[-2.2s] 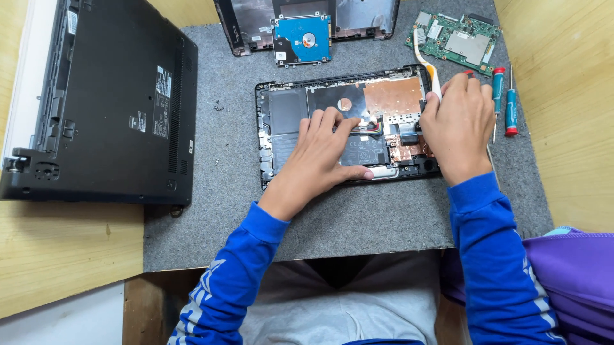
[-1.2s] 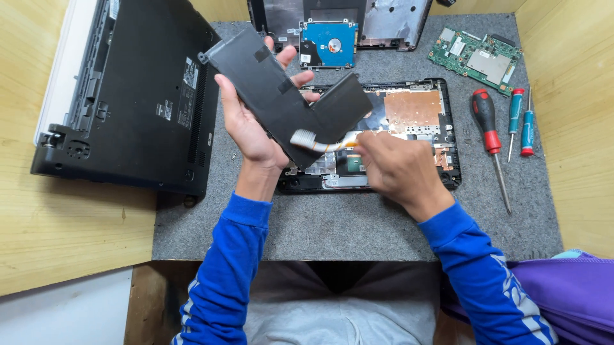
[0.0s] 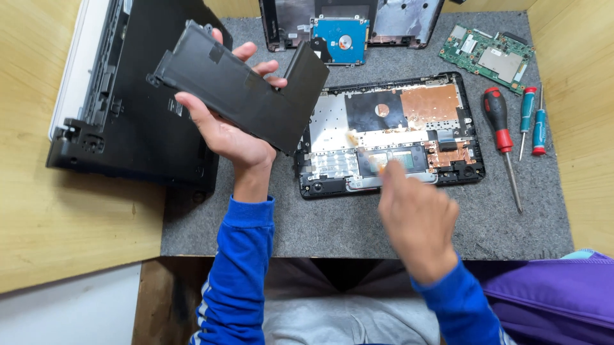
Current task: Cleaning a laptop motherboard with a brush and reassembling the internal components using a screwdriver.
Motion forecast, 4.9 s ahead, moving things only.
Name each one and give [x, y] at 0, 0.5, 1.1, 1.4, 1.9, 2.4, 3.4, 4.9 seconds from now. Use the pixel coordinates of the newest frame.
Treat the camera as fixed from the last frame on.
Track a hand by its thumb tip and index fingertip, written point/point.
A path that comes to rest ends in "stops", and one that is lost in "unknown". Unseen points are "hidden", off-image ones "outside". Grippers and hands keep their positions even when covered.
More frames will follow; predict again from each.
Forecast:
black L-shaped laptop battery: [245, 94] [249, 98] [259, 93] [298, 111] [280, 94] [284, 94] [322, 130] [295, 118]
white and orange toothbrush: [378, 167] [344, 175] [399, 127] [387, 103] [336, 162] [335, 152] [380, 104] [311, 207]
left hand: [181, 99]/[216, 35] [186, 99]/[225, 38] [194, 91]/[237, 34] [221, 76]/[284, 53] [226, 66]/[264, 32] [230, 72]/[276, 42] [284, 76]/[294, 68] [258, 71]/[292, 33]
right hand: [385, 172]/[396, 184] [352, 183]/[361, 187] [401, 134]/[417, 145] [388, 117]/[400, 121] [350, 166]/[351, 174] [347, 157]/[351, 162] [355, 171]/[367, 142] [315, 210]/[327, 211]

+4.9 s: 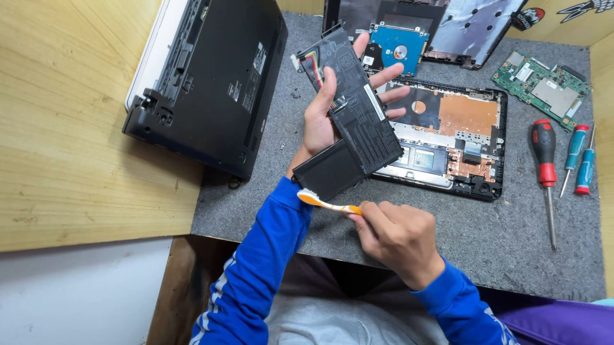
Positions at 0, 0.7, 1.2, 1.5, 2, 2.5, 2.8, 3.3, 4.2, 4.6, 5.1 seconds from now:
black L-shaped laptop battery: [353, 120] [364, 155] [385, 144] [501, 55] [482, 54] [465, 58] stops
white and orange toothbrush: [349, 209] [446, 130] [427, 146] [557, 55] [523, 45] [562, 60] [509, 137] [426, 220] [452, 216] [382, 247] [338, 202]
open laptop chassis: [417, 136] [417, 136] [417, 136] [417, 136] [410, 138] [399, 152] stops
left hand: [328, 69]/[364, 37] [365, 83]/[429, 137] [355, 93]/[387, 106] [381, 95]/[385, 78] [389, 158]/[382, 99] [380, 168]/[373, 114] [374, 121]/[368, 94] [373, 123]/[367, 99] [372, 124]/[366, 99] [336, 101]/[328, 85] [315, 96]/[322, 85]
right hand: [353, 212]/[364, 216] [442, 140]/[449, 147] [397, 167]/[402, 160] [510, 57]/[526, 39] [491, 55]/[498, 48] [541, 62]/[543, 77] [499, 161]/[515, 129] [435, 254]/[436, 217] [454, 245]/[457, 216] [391, 271]/[386, 241] [349, 238]/[344, 199]

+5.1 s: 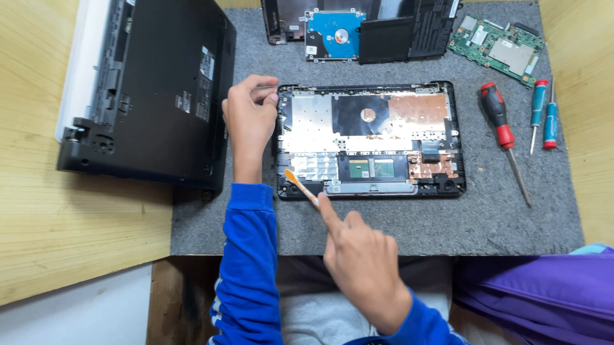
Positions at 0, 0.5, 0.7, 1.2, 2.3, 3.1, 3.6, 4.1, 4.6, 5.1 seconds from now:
white and orange toothbrush: [315, 200] [311, 180] [304, 197] [304, 133] [570, 155] [552, 163] [541, 168] stops
large red and black screwdriver: [505, 136] [505, 136] [505, 136] [505, 136] [505, 136] [524, 99] [427, 93] [433, 106] [424, 119] [426, 127]
left hand: [273, 95]/[278, 83] [277, 94]/[279, 82] [276, 92]/[280, 82] [276, 90]/[281, 84] [278, 88]/[287, 84] [300, 80]/[301, 83] [372, 137]/[392, 132] [392, 150]/[398, 148] [401, 146]/[414, 135] [412, 147]/[389, 152]
right hand: [332, 234]/[321, 195] [324, 196]/[320, 176] [313, 218]/[311, 196] [323, 153]/[313, 131] [560, 184]/[579, 158] [518, 95]/[534, 87] [431, 85]/[439, 73] [437, 99]/[452, 94] [409, 126]/[430, 105] [415, 140]/[411, 116]

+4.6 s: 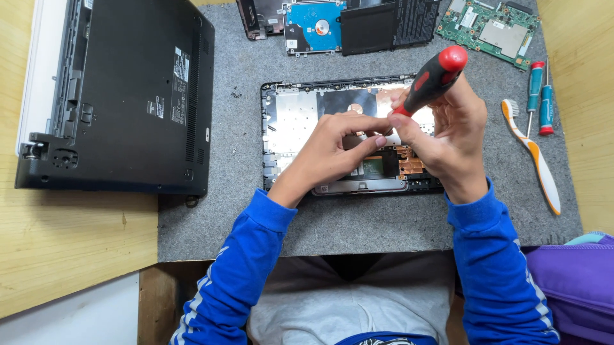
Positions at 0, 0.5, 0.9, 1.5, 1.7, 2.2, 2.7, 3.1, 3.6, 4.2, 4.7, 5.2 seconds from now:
large red and black screwdriver: [405, 108] [408, 118] [396, 114] [405, 101] [396, 105] [420, 99] [464, 80] [476, 80] [447, 97] [436, 103] [444, 87] [450, 86]
left hand: [384, 138]/[398, 126] [395, 139]/[371, 145] [395, 141]/[384, 139] [386, 139]/[393, 133] [394, 138]/[380, 134] [391, 134]/[386, 123] [380, 141]/[376, 146] [301, 141]/[299, 140] [243, 176]/[243, 167] [350, 188]/[355, 174] [406, 133]/[414, 118] [405, 126]/[407, 131]
right hand: [390, 117]/[411, 94] [395, 131]/[391, 106] [380, 136]/[382, 102] [390, 117]/[386, 84] [383, 122]/[381, 92] [391, 110]/[397, 78] [429, 84]/[439, 64] [443, 82]/[452, 66] [414, 100]/[425, 80] [410, 111]/[412, 89] [416, 92]/[425, 77] [436, 86]/[452, 56]

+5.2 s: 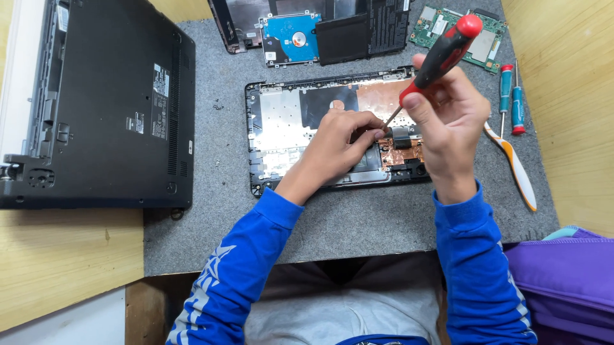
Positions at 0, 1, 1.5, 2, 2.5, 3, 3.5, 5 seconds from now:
large red and black screwdriver: [413, 94] [403, 96] [405, 95] [406, 99] [403, 99] [404, 107] [391, 106] [416, 92]
left hand: [381, 133]/[383, 137] [379, 133]/[386, 117] [382, 137]/[381, 131] [383, 133]/[383, 128] [385, 134]/[371, 133] [390, 131]/[399, 119] [380, 125]/[374, 131] [359, 133]/[363, 133]
right hand: [403, 94]/[417, 65] [391, 104]/[404, 66] [389, 102]/[408, 65] [387, 106]/[392, 78] [382, 107]/[395, 76] [388, 108]/[395, 86] [370, 113]/[383, 83] [403, 89]/[413, 78]

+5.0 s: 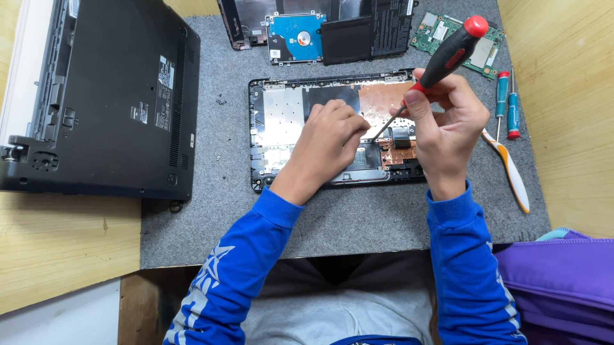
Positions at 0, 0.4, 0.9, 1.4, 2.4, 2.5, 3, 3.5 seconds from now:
large red and black screwdriver: [418, 91] [403, 99] [392, 104] [403, 97] [460, 93] [450, 107] stops
small teal screwdriver with red cap: [502, 101] [502, 101] [502, 101] [502, 101] [502, 101] [502, 101] [510, 86] [535, 66]
left hand: [361, 131]/[364, 131] [378, 130]/[389, 120] [385, 126]/[366, 132] [400, 65]/outside [370, 91]/[370, 67] [369, 91]/[370, 73] [373, 100]/[369, 98] [372, 102]/[369, 99]
right hand: [407, 87]/[416, 77] [389, 101]/[404, 87] [386, 107]/[395, 84] [404, 97]/[402, 86] [449, 93]/[457, 108] [445, 111]/[453, 102] [504, 93]/[516, 96] [551, 51]/[568, 33]

